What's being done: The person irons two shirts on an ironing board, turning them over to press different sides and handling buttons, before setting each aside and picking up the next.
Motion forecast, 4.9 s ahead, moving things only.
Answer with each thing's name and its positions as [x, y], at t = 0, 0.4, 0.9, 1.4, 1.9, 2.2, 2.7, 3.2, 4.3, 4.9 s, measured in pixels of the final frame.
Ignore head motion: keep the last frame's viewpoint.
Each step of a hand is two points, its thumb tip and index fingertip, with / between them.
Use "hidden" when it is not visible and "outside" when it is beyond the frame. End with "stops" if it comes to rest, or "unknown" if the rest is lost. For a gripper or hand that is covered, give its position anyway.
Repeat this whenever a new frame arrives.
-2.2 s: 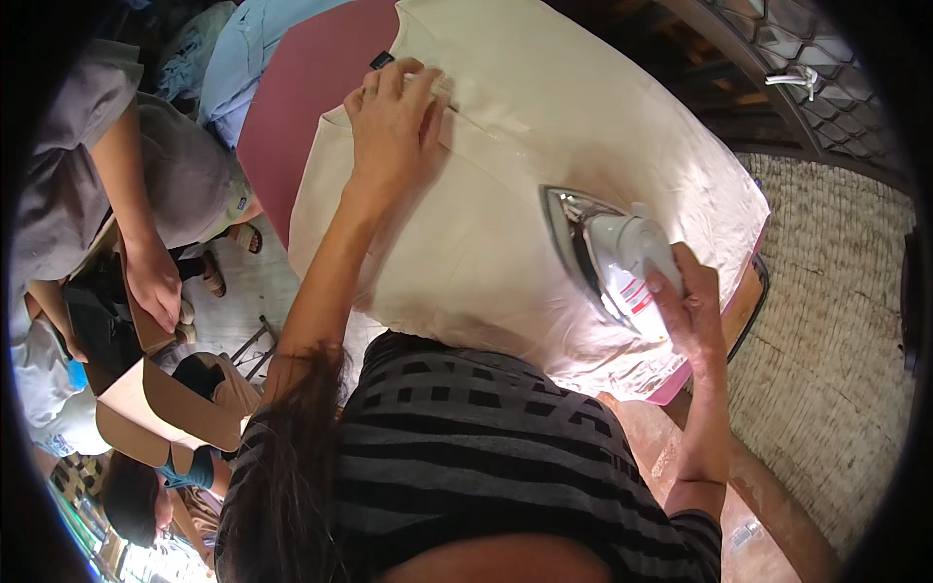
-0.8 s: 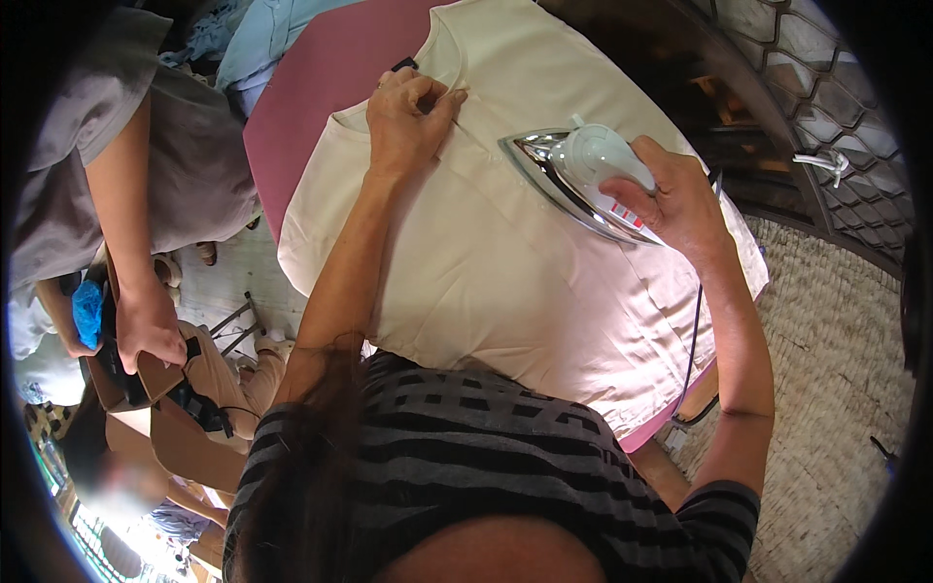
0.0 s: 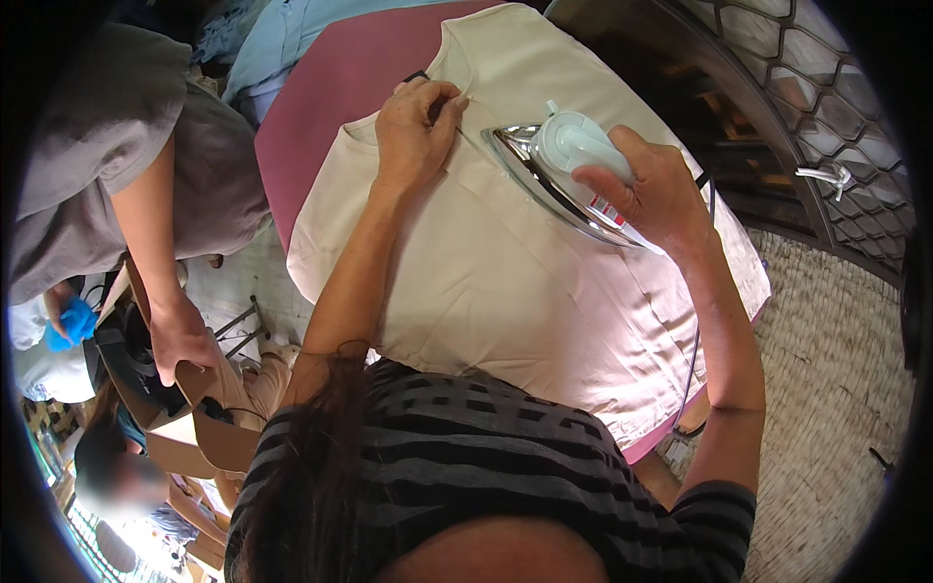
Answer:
white clothes iron: [576, 178] [594, 194] [619, 227] [644, 246] [545, 335] [497, 299] [541, 345] [583, 307] [631, 395] [706, 434]
cream buttoned shirt: [518, 233] [522, 232] [526, 237] [551, 219] stops
left hand: [460, 102]/[455, 100] [459, 97]/[454, 94] [461, 97]/[455, 90] [512, 214]/[480, 139] [454, 135]/[435, 113] [454, 132]/[433, 129] [495, 192]/[516, 142] [512, 221]/[531, 169] [528, 261]/[551, 207] [584, 287]/[616, 257]
right hand: [577, 174]/[614, 159] [590, 181]/[621, 173] [613, 205]/[637, 196] [637, 208]/[648, 196] [567, 304]/[585, 293] [511, 271]/[536, 282] [557, 343]/[574, 344] [585, 285]/[601, 296] [651, 372]/[647, 376] [731, 416]/[721, 423]

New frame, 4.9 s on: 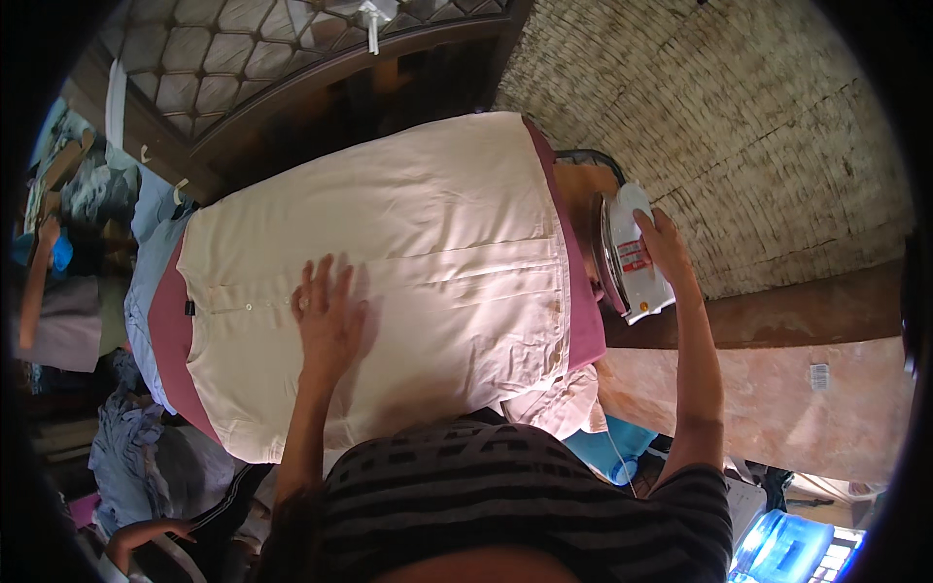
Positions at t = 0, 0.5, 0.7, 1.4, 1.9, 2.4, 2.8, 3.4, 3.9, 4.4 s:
white clothes iron: [631, 254] [626, 271] [572, 306] [525, 260] [532, 285] [635, 268] [613, 218] [628, 214] stops
left hand: [360, 306]/[348, 269] [489, 264]/[503, 235] [485, 249]/[497, 219] [446, 252]/[452, 214] [442, 252]/[449, 214] [447, 250]/[457, 218] [523, 241]/[547, 235] [544, 231]/[555, 218] [574, 333]/[575, 325] [576, 349]/[574, 339]
right hand: [636, 213]/[645, 228] [648, 247]/[641, 255] [598, 295]/[595, 293] [556, 223]/[555, 231] [558, 257]/[556, 270] [646, 239]/[648, 251] [624, 188]/[626, 205] [560, 260]/[571, 244] [536, 188]/[546, 170] [533, 173]/[538, 157]

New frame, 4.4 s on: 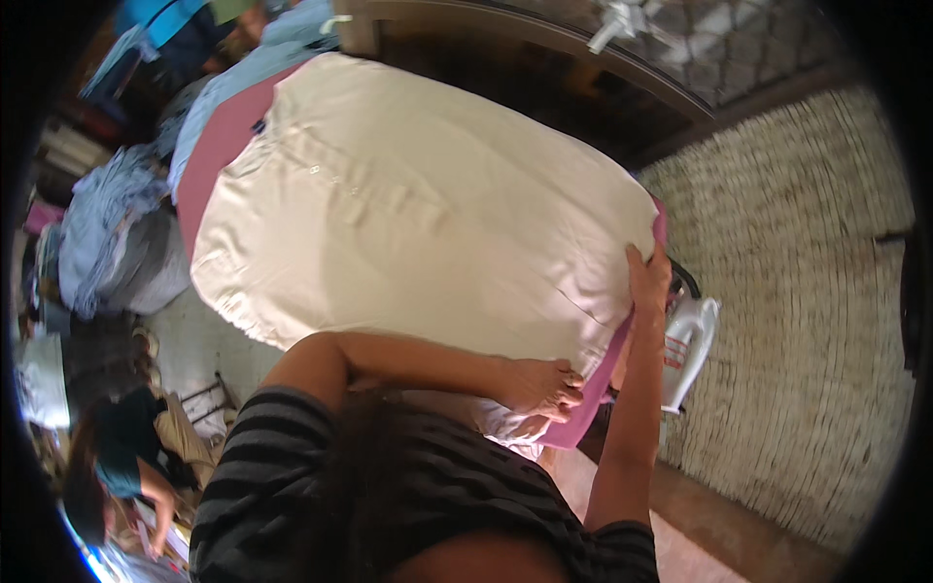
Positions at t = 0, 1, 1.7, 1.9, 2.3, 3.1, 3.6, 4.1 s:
cream buttoned shirt: [430, 226] [425, 234] [428, 250] [428, 245] [419, 251] [420, 238] [398, 231] [426, 239]
left hand: [545, 423]/[550, 413] [520, 280]/[534, 269] [345, 62]/[337, 72] [343, 61]/[340, 66] [316, 82]/[303, 80] [232, 199]/[221, 205] [276, 212]/[271, 193] [310, 88]/[303, 75]
right hand: [628, 246]/[642, 236] [637, 194]/[657, 178] [420, 76]/[429, 92] [433, 67]/[444, 76] [385, 104]/[392, 76] [289, 181]/[279, 171] [311, 146]/[306, 140] [381, 147]/[375, 121]

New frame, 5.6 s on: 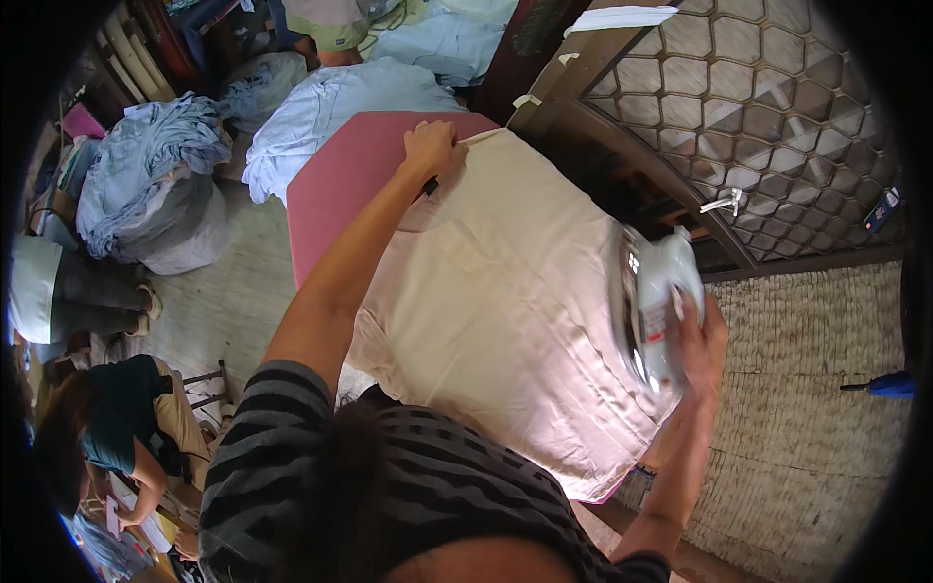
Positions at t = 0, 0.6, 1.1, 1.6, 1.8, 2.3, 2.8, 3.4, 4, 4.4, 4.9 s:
white clothes iron: [656, 309] [487, 190] [502, 207] [497, 220] [463, 218] [437, 219] [413, 239] [381, 251] [389, 287] [404, 311] [491, 272]
cream buttoned shirt: [510, 306] [504, 305] [504, 305] [504, 305] [493, 302] [487, 310] [483, 309] [488, 312] [491, 322] [500, 303] [500, 304]
left hand: [467, 150]/[453, 142] [504, 336]/[511, 307] [492, 334]/[499, 302] [389, 220]/[376, 219] [382, 210]/[373, 209] [359, 254]/[347, 238] [333, 289]/[319, 284] [326, 286]/[311, 283] [330, 290]/[317, 285] [322, 285]/[315, 275] [377, 260]/[378, 223]
right hand: [685, 302]/[683, 304] [491, 165]/[517, 174] [507, 180]/[531, 187] [519, 209]/[528, 192] [484, 209]/[490, 187] [443, 210]/[463, 194] [420, 227]/[434, 202] [370, 240]/[404, 222] [379, 278]/[415, 270] [409, 307]/[433, 297] [509, 244]/[507, 257]

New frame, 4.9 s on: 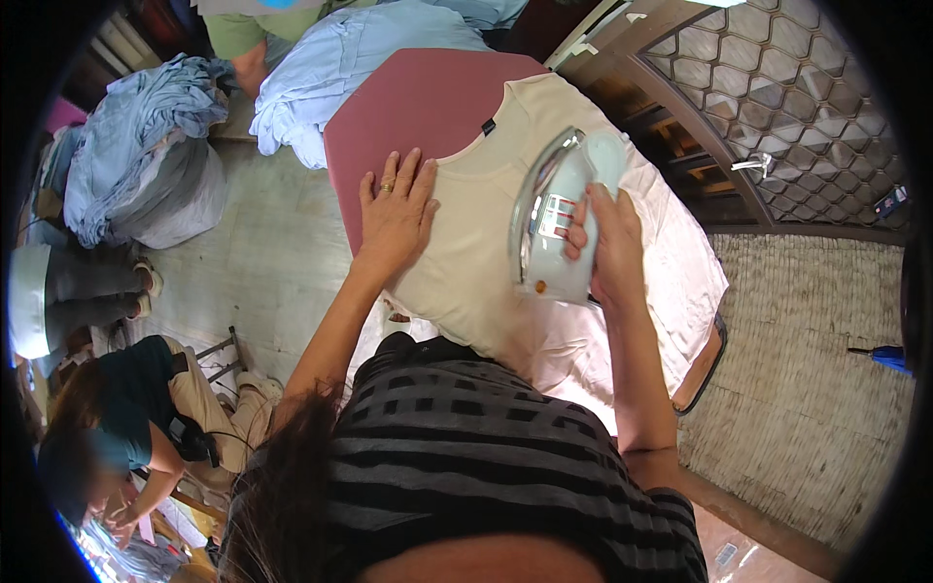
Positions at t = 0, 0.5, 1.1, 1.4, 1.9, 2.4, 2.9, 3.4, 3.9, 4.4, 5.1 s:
white clothes iron: [564, 213] [525, 179] [529, 166] [525, 164] [618, 168] [575, 162] [600, 163] [593, 138] [601, 132] [592, 120] [578, 120]
cream buttoned shirt: [539, 248] [539, 248] [539, 248] [539, 248] [539, 248] [539, 248] [539, 248] [539, 248] [547, 235] [536, 228] [540, 225]
left hand: [429, 202]/[429, 163] [410, 197]/[415, 163] [405, 196]/[414, 160] [400, 189]/[410, 156] [499, 234]/[493, 188] [503, 233]/[487, 186] [503, 230]/[487, 184] [499, 154]/[493, 119] [532, 79]/[523, 72] [502, 81]/[501, 70] [432, 182]/[416, 167]
right hand: [593, 187]/[586, 200] [554, 142]/[546, 155] [555, 138]/[549, 148] [534, 126]/[528, 133] [626, 165]/[619, 163] [583, 149]/[588, 145] [606, 140]/[615, 149] [601, 112]/[613, 124] [611, 108]/[620, 122] [604, 103]/[609, 112] [585, 97]/[592, 104]

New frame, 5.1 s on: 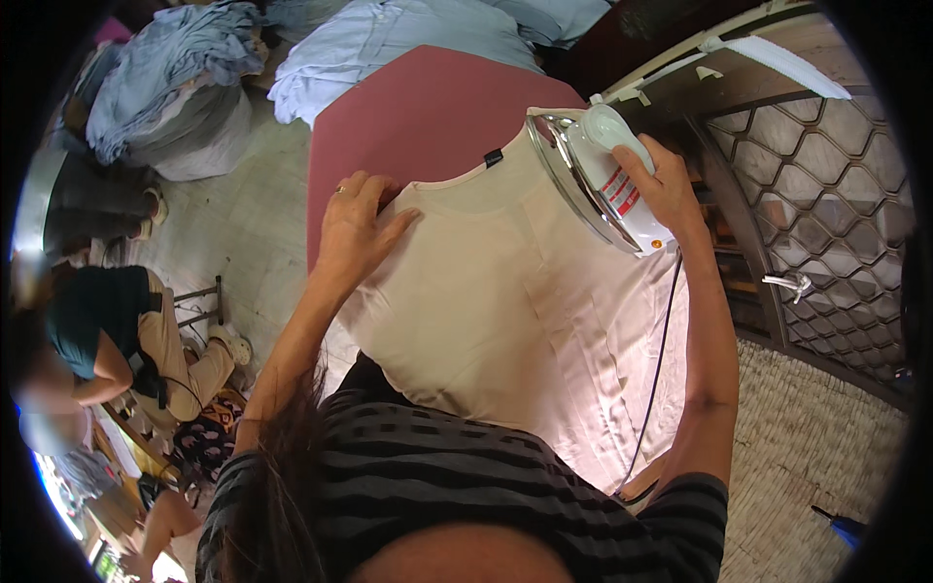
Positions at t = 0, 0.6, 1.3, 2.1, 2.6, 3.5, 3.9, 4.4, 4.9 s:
white clothes iron: [601, 178] [526, 211] [441, 221] [454, 350] [500, 376] [564, 394] [565, 400] [603, 470] [648, 479]
cream buttoned shirt: [518, 291] [520, 316] [523, 311] [543, 311] stops
left hand: [409, 211]/[396, 191] [403, 184]/[390, 188] [344, 252]/[335, 252] [374, 269]/[380, 237] [434, 298]/[450, 248] [496, 272]/[514, 225] [487, 264]/[509, 218] [479, 262]/[499, 216] [382, 375]/[370, 346]
right hand: [617, 153]/[625, 161] [547, 209]/[562, 187] [416, 198]/[459, 192] [462, 364]/[489, 339] [512, 388]/[531, 385] [588, 393]/[583, 394] [587, 407]/[573, 408] [638, 481]/[624, 476] [683, 473]/[671, 476]

